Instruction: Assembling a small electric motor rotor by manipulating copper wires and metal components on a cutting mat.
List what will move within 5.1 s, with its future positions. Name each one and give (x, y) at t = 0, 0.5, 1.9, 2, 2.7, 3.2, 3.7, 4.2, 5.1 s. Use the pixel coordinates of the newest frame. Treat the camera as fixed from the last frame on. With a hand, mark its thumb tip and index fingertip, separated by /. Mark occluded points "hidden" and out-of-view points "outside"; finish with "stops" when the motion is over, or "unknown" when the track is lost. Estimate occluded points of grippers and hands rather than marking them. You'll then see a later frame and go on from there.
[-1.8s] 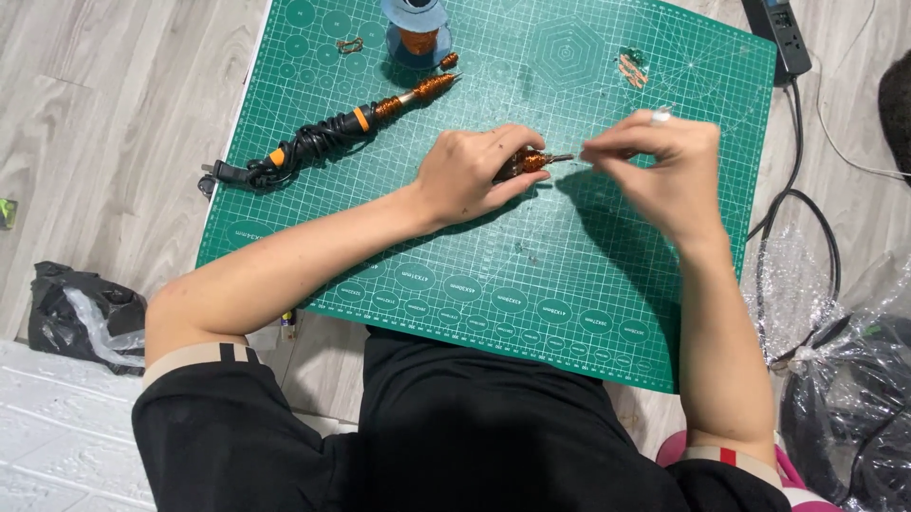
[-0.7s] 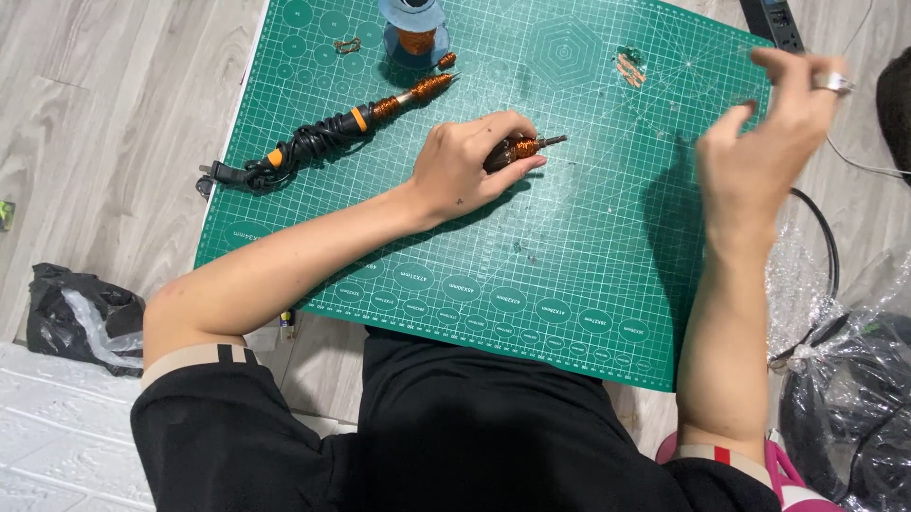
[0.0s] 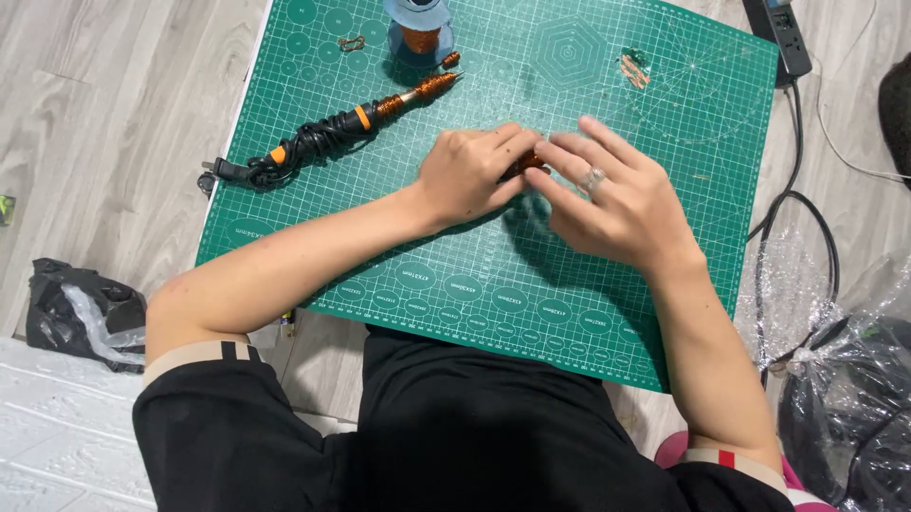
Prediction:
motor rotor wound with copper wire: (527, 161) (519, 141) (527, 155) (528, 160) (524, 152) (523, 148) (525, 154) (523, 148) (518, 136)
left hand: (534, 170)/(537, 139) (538, 151)/(532, 126) (542, 163)/(538, 143) (540, 171)/(539, 151) (542, 166)/(540, 140) (540, 156)/(536, 137) (541, 163)/(539, 140) (539, 158)/(538, 132) (534, 144)/(529, 123)
right hand: (553, 187)/(532, 165) (570, 146)/(568, 165) (691, 128)/(704, 48) (624, 153)/(591, 115) (600, 147)/(598, 146) (641, 125)/(641, 105) (616, 135)/(619, 101) (603, 148)/(605, 121) (603, 164)/(607, 146)

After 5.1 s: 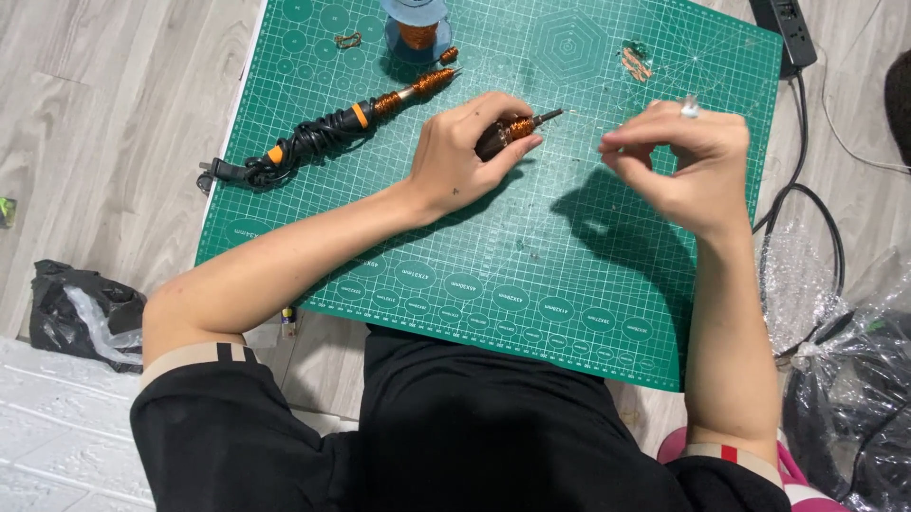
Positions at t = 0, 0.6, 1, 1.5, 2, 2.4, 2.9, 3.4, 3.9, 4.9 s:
motor rotor wound with copper wire: (518, 129) (530, 159) (519, 134) (509, 117) (514, 127) (492, 98) (520, 141) (524, 157) (523, 157) (511, 124)
left hand: (534, 137)/(529, 116) (545, 175)/(544, 148) (538, 147)/(533, 114) (530, 128)/(523, 103) (537, 138)/(527, 113) (521, 108)/(503, 83) (540, 154)/(535, 129) (542, 170)/(543, 142) (541, 168)/(539, 139) (530, 135)/(525, 107)
right hand: (605, 158)/(609, 140) (663, 81)/(669, 76) (769, 89)/(760, 46) (653, 136)/(621, 117) (705, 102)/(700, 63) (673, 174)/(652, 157) (658, 148)/(612, 104) (577, 180)/(559, 143) (621, 133)/(623, 118) (633, 161)/(619, 120)

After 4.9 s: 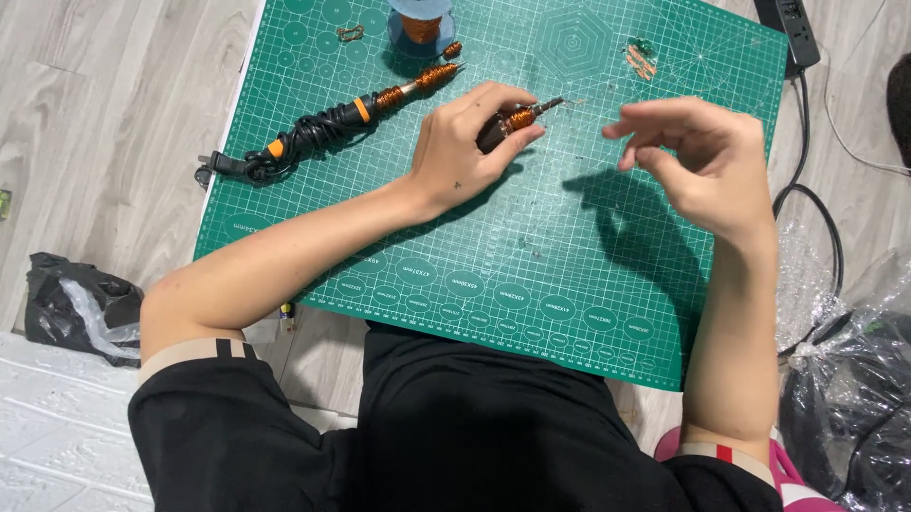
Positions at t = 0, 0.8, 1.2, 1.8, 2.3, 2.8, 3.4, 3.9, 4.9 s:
motor rotor wound with copper wire: (518, 119) (533, 159) (522, 130) (529, 143) (533, 152) (531, 138) (524, 128) (528, 137) (518, 113)
left hand: (537, 131)/(533, 102) (548, 172)/(547, 150) (537, 140)/(535, 120) (546, 155)/(542, 130) (548, 163)/(546, 138) (549, 149)/(545, 123) (543, 138)/(541, 112) (549, 150)/(550, 124) (540, 127)/(537, 106)
right hand: (643, 158)/(629, 116) (735, 89)/(707, 59) (822, 113)/(811, 55) (678, 129)/(653, 69) (617, 150)/(613, 127) (630, 137)/(623, 116) (605, 152)/(603, 156) (602, 157)/(604, 154) (637, 147)/(617, 126)

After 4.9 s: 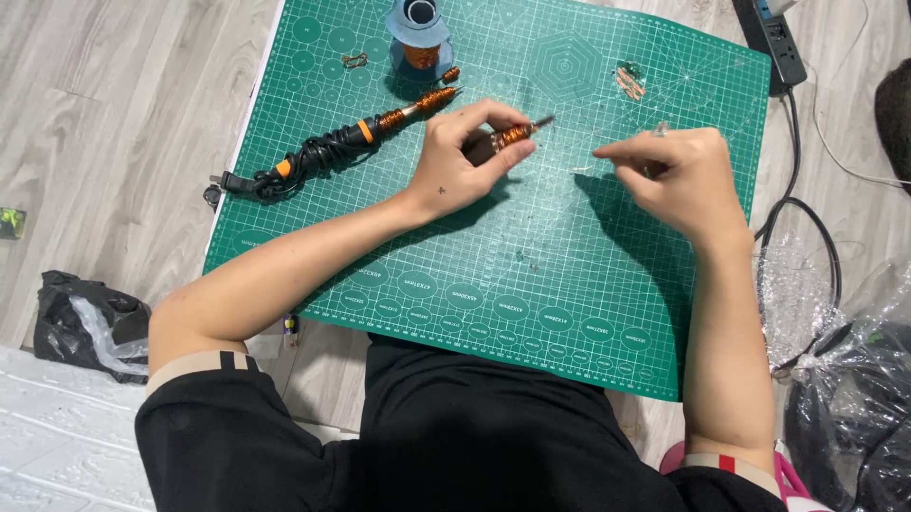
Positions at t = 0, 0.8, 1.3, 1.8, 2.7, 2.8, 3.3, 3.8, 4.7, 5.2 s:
motor rotor wound with copper wire: (510, 137) (523, 164) (513, 138) (517, 148) (515, 142) (514, 140) (516, 165) (527, 185) (522, 161) (526, 167)
left hand: (530, 149)/(527, 130) (540, 170)/(535, 152) (532, 147)/(525, 129) (532, 156)/(528, 135) (534, 155)/(529, 136) (533, 153)/(527, 133) (537, 175)/(532, 153) (543, 198)/(551, 160) (540, 175)/(542, 151) (542, 182)/(541, 150)
right hand: (623, 166)/(602, 147) (686, 96)/(687, 102) (686, 100)/(684, 98) (680, 105)/(680, 105) (651, 134)/(649, 116) (654, 148)/(638, 107) (554, 193)/(548, 155) (602, 138)/(607, 137) (765, 73)/(762, 77) (875, 88)/(828, 138)

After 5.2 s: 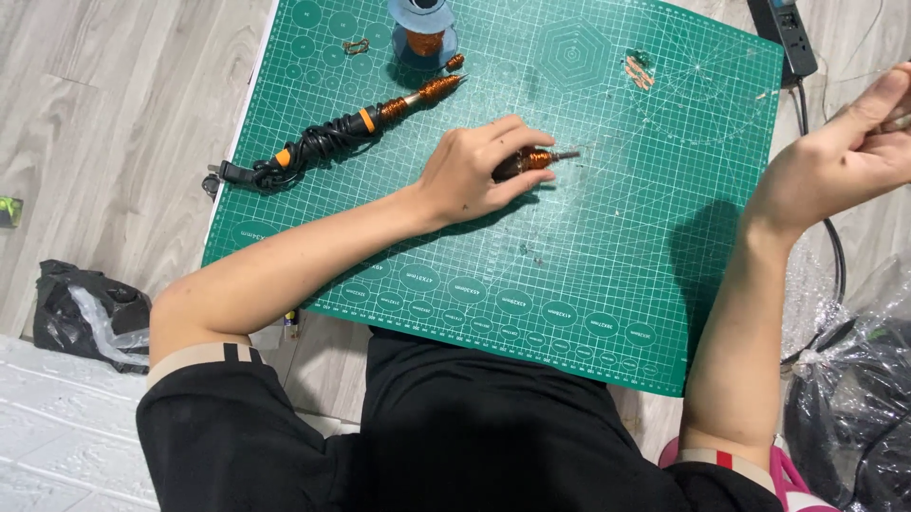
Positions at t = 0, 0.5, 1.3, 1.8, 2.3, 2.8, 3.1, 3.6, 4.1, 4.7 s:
motor rotor wound with copper wire: (534, 159) (524, 145) (535, 186) (539, 197) (533, 174) (538, 197) (537, 192) (538, 189) (533, 170) (528, 158)
left hand: (549, 174)/(550, 142) (540, 154)/(539, 132) (548, 196)/(554, 177) (549, 208)/(566, 189) (548, 188)/(561, 163) (551, 207)/(570, 189) (546, 202)/(564, 184) (546, 198)/(573, 182) (545, 178)/(559, 157) (542, 165)/(555, 142)
right hand: (907, 80)/(853, 132) (719, 115)/(768, 22) (603, 129)/(605, 131) (583, 169)/(578, 170) (609, 166)/(590, 168) (597, 177)/(587, 176) (604, 190)/(588, 179) (606, 172)/(600, 164) (589, 172)/(606, 113) (570, 173)/(600, 119)

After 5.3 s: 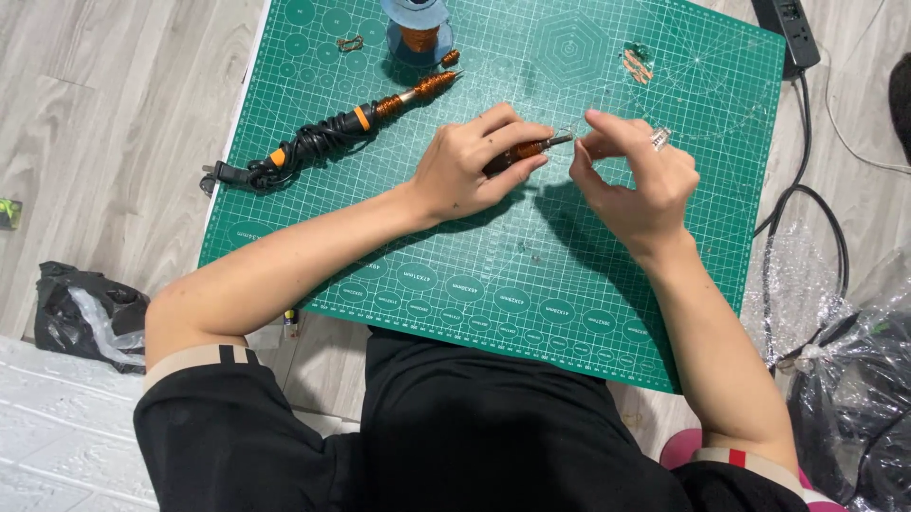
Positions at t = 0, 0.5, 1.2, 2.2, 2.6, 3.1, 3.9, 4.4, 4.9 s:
motor rotor wound with copper wire: (525, 149) (530, 155) (533, 160) (532, 157) (531, 155) (529, 153) (532, 158) (535, 173) (520, 138)
left hand: (541, 155)/(555, 135) (545, 161)/(557, 142) (545, 166)/(557, 146) (544, 165)/(557, 144) (542, 161)/(555, 141) (542, 158)/(554, 140) (545, 166)/(555, 143) (544, 180)/(552, 159) (538, 150)/(539, 125)
right hand: (585, 131)/(586, 106) (574, 142)/(617, 129) (587, 141)/(587, 135) (586, 156)/(585, 137) (591, 150)/(585, 128) (576, 165)/(574, 119) (588, 138)/(587, 115) (614, 118)/(610, 119) (607, 152)/(597, 126)

